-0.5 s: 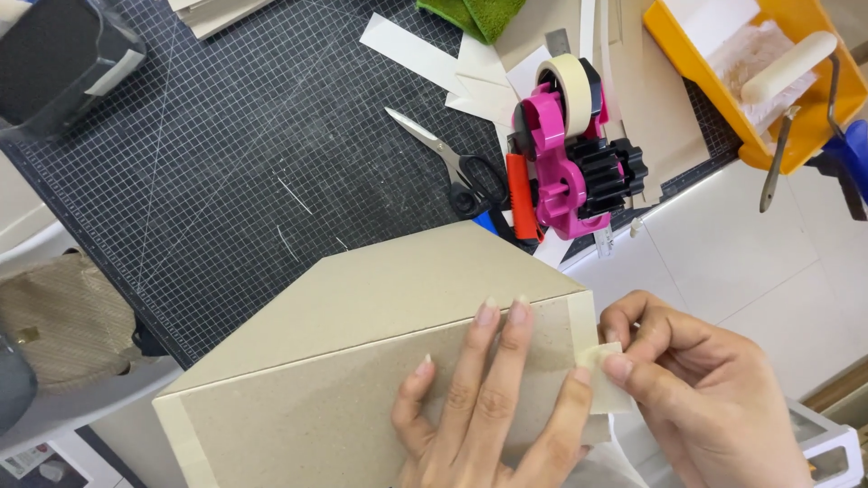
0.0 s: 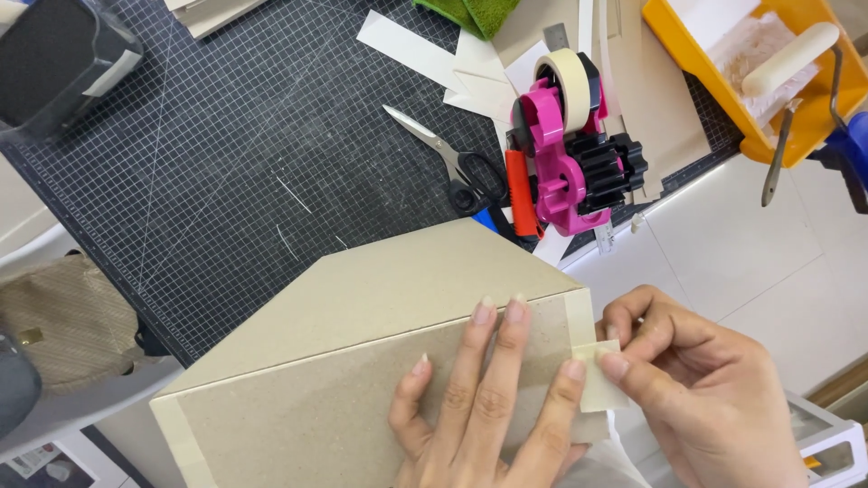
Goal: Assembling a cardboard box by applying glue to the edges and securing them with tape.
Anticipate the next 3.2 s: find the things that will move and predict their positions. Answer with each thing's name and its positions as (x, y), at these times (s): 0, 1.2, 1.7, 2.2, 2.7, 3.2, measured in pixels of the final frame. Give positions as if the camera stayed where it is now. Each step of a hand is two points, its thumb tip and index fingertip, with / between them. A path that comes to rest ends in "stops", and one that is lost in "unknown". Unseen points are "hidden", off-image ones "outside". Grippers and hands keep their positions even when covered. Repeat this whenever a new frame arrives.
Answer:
beige cardboard box: (384, 369) (415, 372) (430, 354) (412, 355) (423, 339) (428, 332)
piece of masking tape: (599, 375) (614, 369) (601, 353) (591, 369) (580, 360) (580, 358)
left hand: (601, 414)/(576, 357) (553, 377)/(581, 378) (597, 402)/(600, 364) (548, 409)/(539, 351) (557, 390)/(515, 337) (519, 386)/(489, 359)
right hand: (605, 357)/(624, 375) (614, 304)/(608, 310) (604, 352)/(605, 384) (621, 349)/(603, 389) (608, 341)/(602, 368) (611, 321)/(594, 357)

